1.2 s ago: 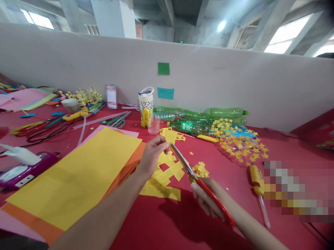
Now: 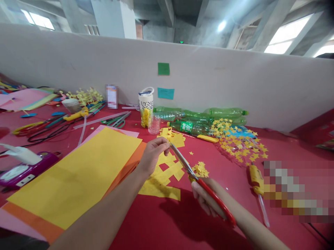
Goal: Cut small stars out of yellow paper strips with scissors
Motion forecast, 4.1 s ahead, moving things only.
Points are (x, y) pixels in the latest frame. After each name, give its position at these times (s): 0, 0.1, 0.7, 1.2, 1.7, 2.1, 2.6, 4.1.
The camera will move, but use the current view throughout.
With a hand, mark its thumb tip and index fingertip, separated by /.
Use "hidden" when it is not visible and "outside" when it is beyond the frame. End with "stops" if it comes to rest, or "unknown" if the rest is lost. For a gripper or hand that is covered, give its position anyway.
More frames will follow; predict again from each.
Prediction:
red-handled scissors: (196, 179) (197, 179) (197, 179) (197, 180) (197, 179) (197, 179) (196, 178) (204, 170)
yellow paper strip with star cutouts: (176, 140) (176, 140) (176, 140) (176, 140) (176, 140) (176, 140) (176, 140) (180, 150)
left hand: (168, 144)/(170, 149) (169, 144)/(169, 149) (168, 144)/(168, 149) (168, 145)/(168, 149) (167, 144)/(168, 148) (169, 144)/(170, 151) (172, 147)/(173, 155) (177, 153)/(177, 161)
right hand: (191, 182)/(196, 198) (191, 182)/(196, 198) (192, 183)/(198, 200) (191, 182)/(199, 198) (190, 181)/(200, 199) (192, 183)/(195, 198) (191, 182)/(194, 197) (193, 175)/(198, 185)

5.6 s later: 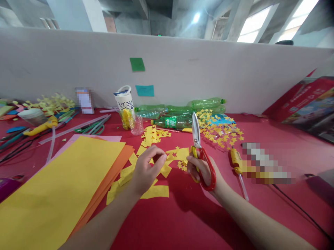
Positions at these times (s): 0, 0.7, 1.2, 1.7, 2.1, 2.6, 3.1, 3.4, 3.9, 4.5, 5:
red-handled scissors: (199, 151) (188, 162) (182, 173) stops
yellow paper strip with star cutouts: (175, 154) (150, 147) (134, 144) (135, 145) (133, 145) (133, 144) (133, 144) (133, 144) (135, 143) (134, 153) (132, 156)
left hand: (166, 157)/(167, 162) (158, 149)/(158, 160) (150, 146)/(150, 154) (151, 146)/(152, 151) (151, 146)/(151, 152) (150, 146)/(152, 151) (150, 146)/(151, 152) (149, 145)/(150, 153) (146, 143)/(147, 148) (151, 146)/(152, 152) (149, 144)/(153, 155)
right hand: (189, 156)/(190, 169) (181, 169)/(188, 180) (174, 184)/(186, 187) (174, 177)/(182, 190) (173, 177)/(183, 191) (174, 182)/(181, 192) (172, 181)/(180, 190) (171, 180)/(185, 190) (171, 180)/(182, 188) (173, 181)/(180, 193) (172, 179)/(180, 192)

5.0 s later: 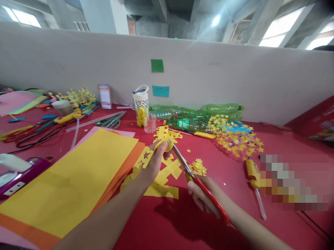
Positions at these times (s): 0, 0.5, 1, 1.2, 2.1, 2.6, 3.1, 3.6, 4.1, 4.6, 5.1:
yellow paper strip with star cutouts: (149, 153) (150, 154) (149, 154) (148, 150) (149, 145) (155, 133) (160, 133) (163, 136) stops
left hand: (165, 143)/(168, 154) (168, 145)/(170, 150) (167, 143)/(169, 150) (166, 143)/(169, 150) (166, 144)/(166, 146) (163, 141)/(163, 142) (164, 140)/(165, 140) (166, 142)/(167, 145) stops

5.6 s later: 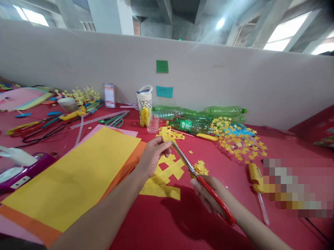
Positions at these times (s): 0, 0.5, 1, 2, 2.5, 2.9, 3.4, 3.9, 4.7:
left hand: (170, 144)/(171, 147) (170, 144)/(171, 147) (170, 143)/(171, 148) (171, 145)/(168, 157) (173, 146)/(171, 157) (174, 146)/(173, 156) (169, 143)/(169, 149) stops

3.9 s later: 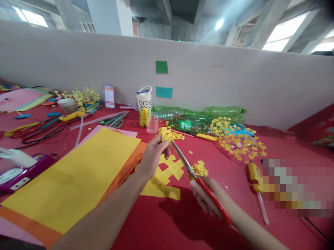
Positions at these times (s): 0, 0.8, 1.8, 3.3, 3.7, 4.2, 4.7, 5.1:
yellow paper strip with star cutouts: (166, 135) (168, 134) (170, 137) (169, 138) (168, 137) (169, 137) (176, 136) (176, 137)
left hand: (168, 141)/(170, 147) (168, 141)/(169, 146) (169, 143)/(170, 148) (172, 147)/(172, 155) (173, 147)/(174, 154) (171, 146)/(171, 154) (168, 144)/(169, 146) (174, 148)/(178, 150)

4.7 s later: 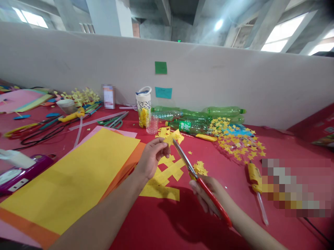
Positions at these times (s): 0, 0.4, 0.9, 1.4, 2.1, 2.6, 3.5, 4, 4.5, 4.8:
yellow paper strip with star cutouts: (175, 137) (175, 137) (178, 146) (178, 147) (178, 147) (176, 142) (176, 141) (165, 134) stops
left hand: (167, 145)/(168, 147) (173, 149)/(177, 150) (167, 143)/(168, 148) (168, 144)/(169, 150) (168, 144)/(169, 150) (167, 144)/(168, 152) (170, 147)/(172, 155) (168, 145)/(169, 153) (165, 143)/(167, 147) (165, 143)/(166, 148)

